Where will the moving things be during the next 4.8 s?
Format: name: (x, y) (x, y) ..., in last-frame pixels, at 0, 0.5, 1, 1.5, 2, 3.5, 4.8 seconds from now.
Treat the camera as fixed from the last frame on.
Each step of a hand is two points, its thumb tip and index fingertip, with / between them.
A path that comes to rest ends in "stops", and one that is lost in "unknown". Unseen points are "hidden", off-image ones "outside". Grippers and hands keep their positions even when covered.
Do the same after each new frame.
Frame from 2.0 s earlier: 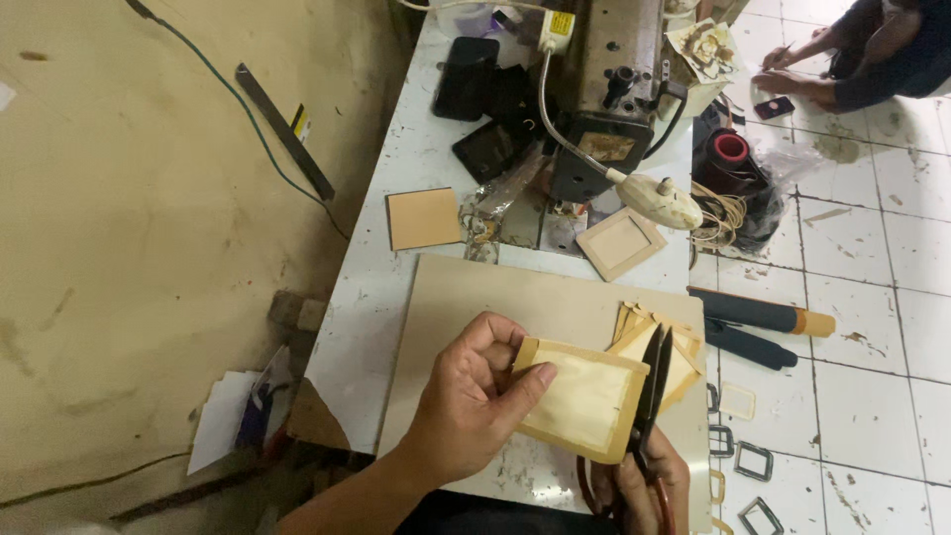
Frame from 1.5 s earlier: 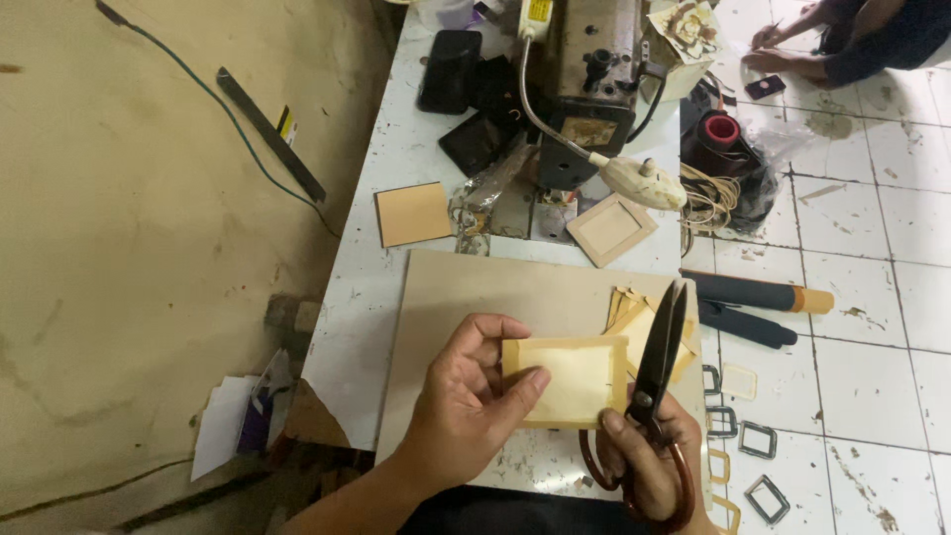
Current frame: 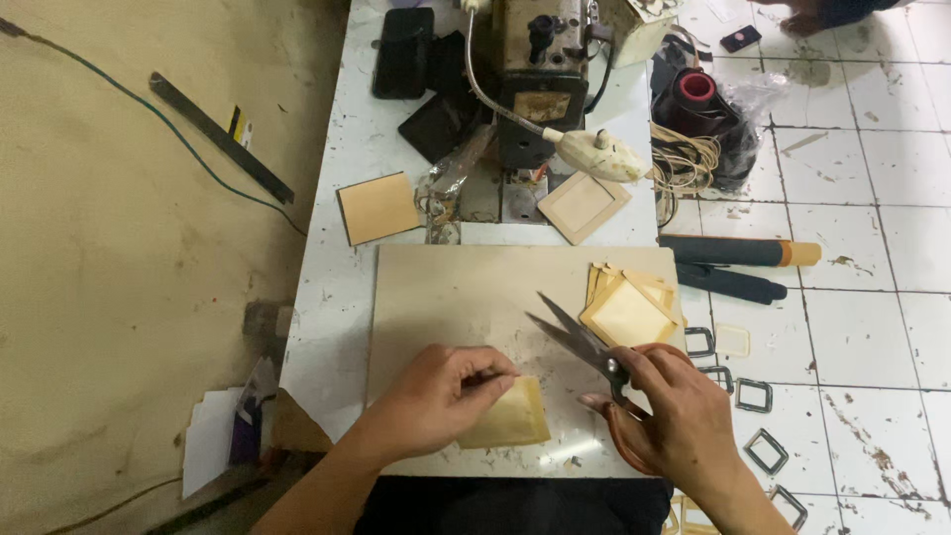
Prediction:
large scissors with red-brown handles: (612, 369) (654, 371) (593, 375) (588, 378) (586, 376) (663, 391) (660, 391)
tan leather panel with cream lining: (505, 413) (497, 394) (513, 390) (526, 410) (544, 435) (554, 390) (560, 389)
left hand: (511, 378)/(513, 381) (508, 352)/(493, 348) (506, 383)/(499, 378) (535, 365)/(536, 363) (530, 367)/(524, 379) (541, 368)/(544, 361) (542, 361)/(545, 361)
right hand: (586, 396)/(614, 358) (626, 396)/(650, 369) (558, 386)/(573, 366) (552, 382)/(566, 372) (554, 377)/(564, 366) (654, 409)/(669, 370) (644, 419)/(656, 386)

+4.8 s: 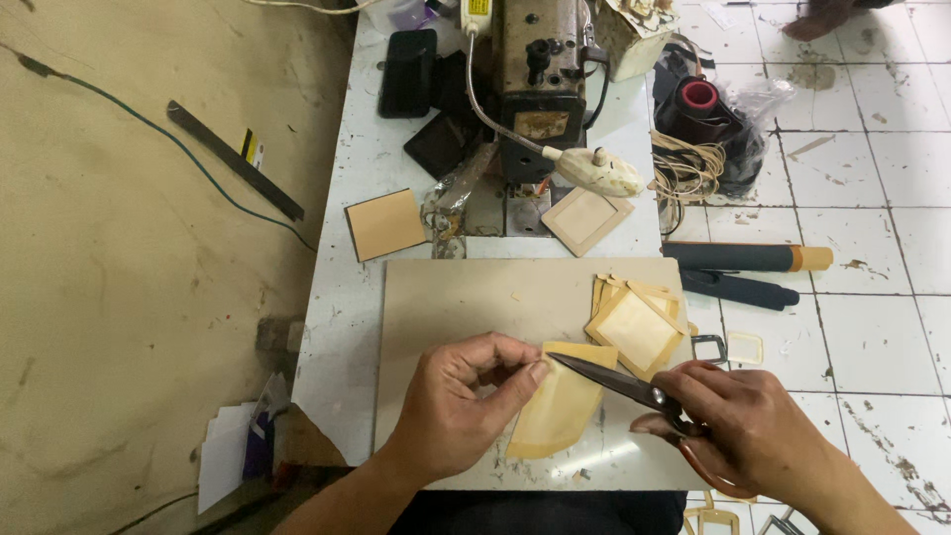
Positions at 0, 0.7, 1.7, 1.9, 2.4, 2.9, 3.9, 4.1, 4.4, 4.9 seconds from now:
large scissors with red-brown handles: (661, 400) (609, 409) (596, 443) (594, 444) (592, 448) (611, 426) (681, 344) (640, 426) (562, 452) (572, 449)
tan leather panel with cream lining: (560, 400) hidden (511, 434) (510, 433) (516, 433) (522, 447) (551, 390) (547, 366) (564, 356) (572, 357)
left hand: (542, 372)/(545, 372) (561, 397)/(559, 379) (528, 393)/(552, 361) (527, 393)/(545, 363) (528, 396)/(551, 367) (536, 402)/(553, 330) (513, 361)/(521, 358) (511, 346)/(524, 351) (517, 352)/(536, 348) (521, 355)/(539, 350)
right hand: (646, 428)/(657, 395) (568, 395)/(593, 375) (570, 455)/(583, 461) (568, 455)/(585, 462) (566, 455)/(572, 458) (576, 436)/(578, 426) (631, 360)/(645, 364) (664, 449)/(597, 432) (601, 461)/(541, 489) (606, 457)/(550, 481)

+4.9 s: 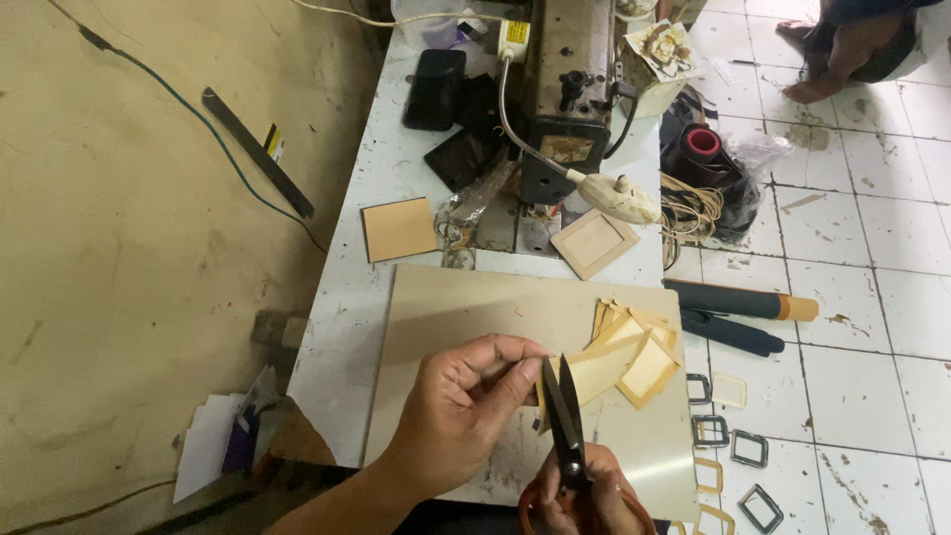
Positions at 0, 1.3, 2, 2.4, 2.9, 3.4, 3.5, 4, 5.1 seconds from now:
large scissors with red-brown handles: (574, 467) (671, 423) (645, 416) (642, 411) (646, 416) (655, 419) (656, 421) (669, 426) (574, 469)
tan leather panel with cream lining: (591, 372) (421, 291) (419, 233) (411, 226) stops
tan leather panel with cream lining: (648, 370) (648, 370) (648, 370) (648, 370) (648, 370) (651, 356) (651, 359) (623, 352) (615, 374)
left hand: (535, 367)/(552, 364) (376, 282)/(388, 276) (408, 215)/(385, 188) (399, 241)/(372, 203) (570, 273)/(558, 254) (626, 339)/(630, 311) (623, 339)/(625, 314) (543, 333)/(558, 318) (549, 364)/(557, 357)
right hand: (608, 476)/(547, 498) (695, 436)/(637, 424) (653, 421)/(614, 420) (650, 421)/(610, 418) (648, 423)/(614, 422) (652, 425)/(621, 421) (652, 426)/(623, 421) (668, 433)/(631, 423) (607, 494)/(533, 485)

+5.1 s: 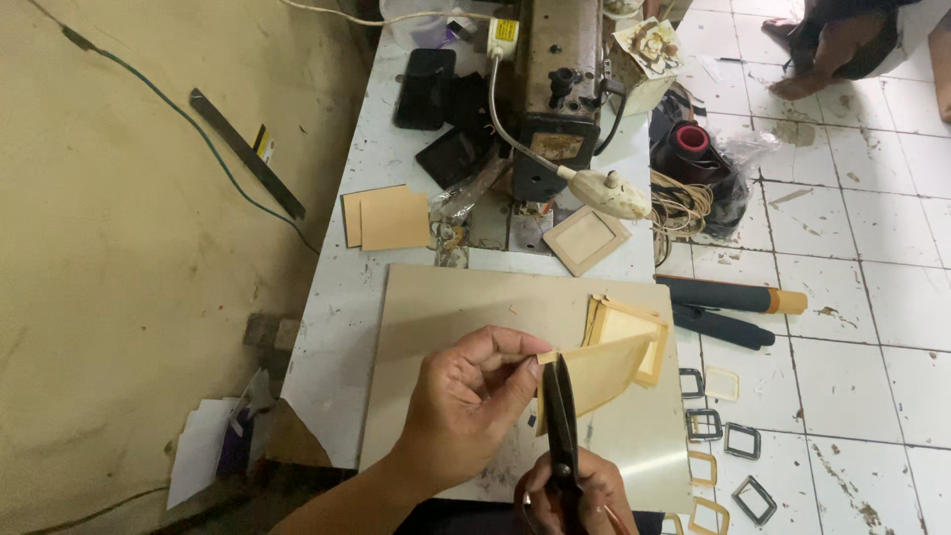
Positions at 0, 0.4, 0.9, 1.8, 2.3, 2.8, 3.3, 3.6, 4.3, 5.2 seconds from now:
large scissors with red-brown handles: (565, 470) (565, 466) (621, 443) (598, 478) (592, 472) (589, 475) (590, 474) (588, 473) (629, 419) (667, 441)
tan leather panel with cream lining: (597, 377) (589, 365) (557, 387) (528, 437) (534, 435) (538, 439) (541, 445) (540, 446) (564, 445) (586, 433)
left hand: (539, 366)/(546, 358) (535, 365)/(547, 355) (532, 372)/(537, 327) (548, 408)/(549, 395) (551, 410)/(550, 400) (553, 414)/(553, 406) (553, 417)/(552, 408) (550, 418)/(549, 408) (551, 408)/(551, 410) (561, 407)/(565, 404)
right hand: (598, 494)/(525, 487) (585, 487)/(531, 493) (565, 442)/(598, 420) (573, 475)/(576, 474) (568, 481)/(567, 475) (562, 479)/(567, 481) (560, 480)/(571, 484) (560, 479)/(570, 486) (589, 442)/(597, 427) (684, 456)/(675, 413)

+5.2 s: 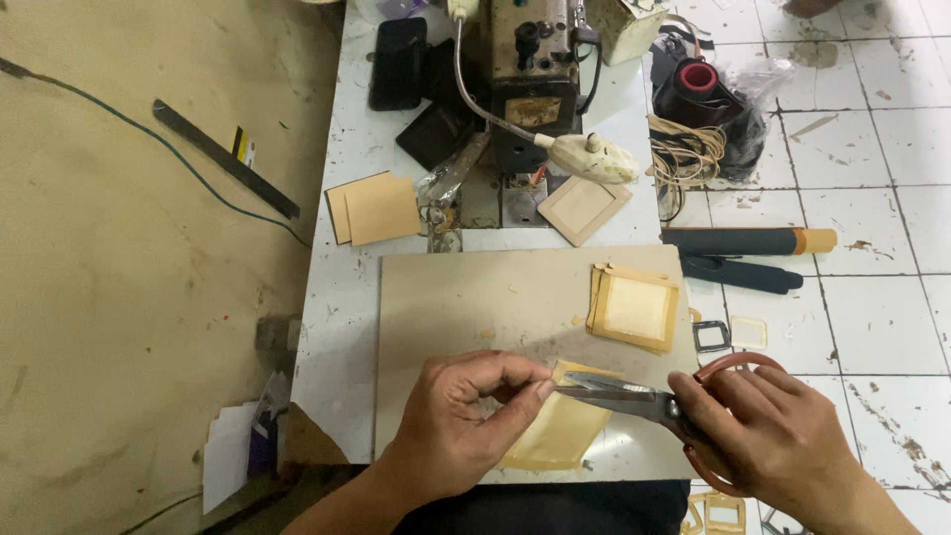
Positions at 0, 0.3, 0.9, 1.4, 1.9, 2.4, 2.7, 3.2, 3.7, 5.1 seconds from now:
large scissors with red-brown handles: (669, 407) (666, 403) (690, 406) (623, 394) (601, 438) (597, 436) (597, 437) (635, 408) (659, 388) (606, 442)
tan leather panel with cream lining: (559, 419) (559, 419) (566, 407) (527, 377) (500, 435) (507, 430) (509, 430) (435, 353) (367, 210) (366, 210)
tan leather panel with cream lining: (636, 309) (636, 309) (636, 309) (636, 309) (636, 309) (636, 309) (636, 309) (636, 309) (636, 309) (621, 345)
left hand: (545, 387)/(550, 384) (544, 387)/(547, 383) (543, 377)/(545, 374) (557, 391)/(551, 333) (533, 379)/(552, 341) (535, 378)/(550, 358) (537, 381)/(553, 363) (437, 300)/(440, 291) (392, 201)/(353, 176) (562, 325)/(572, 312)
right hand: (687, 421)/(675, 377) (672, 418)/(670, 383) (655, 431)/(677, 394) (570, 379)/(585, 370) (571, 450)/(558, 426) (573, 447)/(579, 446) (576, 449)/(577, 446) (607, 416)/(606, 432) (639, 396)/(631, 401) (650, 466)/(568, 460)

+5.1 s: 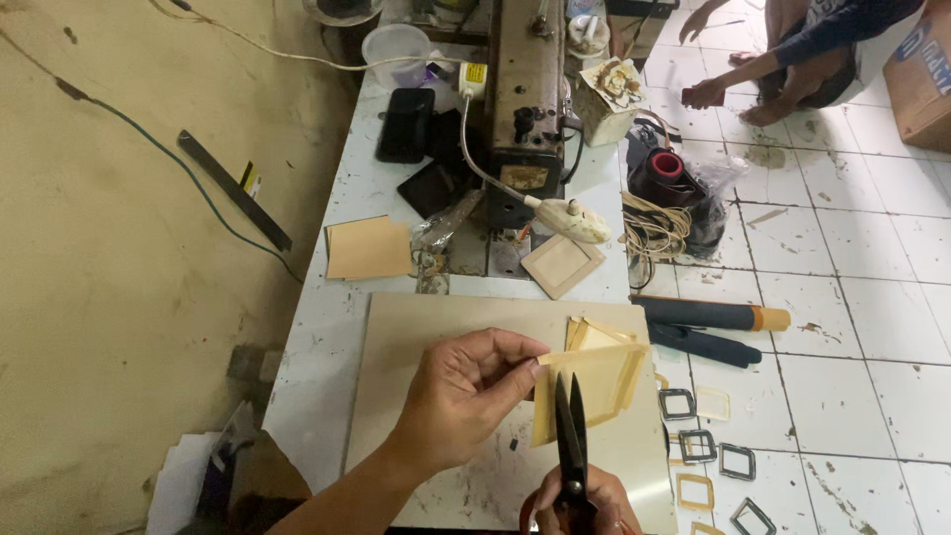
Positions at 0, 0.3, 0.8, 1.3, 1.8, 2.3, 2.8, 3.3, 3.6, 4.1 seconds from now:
large scissors with red-brown handles: (574, 484) (568, 490) (564, 488) (561, 476) (571, 427) (599, 383) (572, 483) (574, 485) (575, 485) (575, 493)
tan leather panel with cream lining: (591, 386) (588, 393) (596, 391) (576, 378) (544, 440) (515, 442) (510, 466) (513, 471) (515, 472) (516, 479)
left hand: (540, 367)/(549, 355) (538, 378)/(549, 367) (538, 385)/(547, 377) (527, 373)/(539, 364) (534, 424)/(545, 397) (531, 448)/(524, 442) (519, 421)/(519, 405) (528, 432)/(525, 418) (530, 433)/(526, 417) (532, 442)/(531, 423)
right hand: (613, 507)/(536, 503) (610, 508)/(534, 510) (596, 499)/(527, 502) (577, 494)/(528, 503) (568, 423)/(558, 412) (554, 414)/(568, 388) (555, 501)/(544, 473) (547, 500)/(545, 482) (549, 510)/(546, 487) (554, 521)/(546, 500)

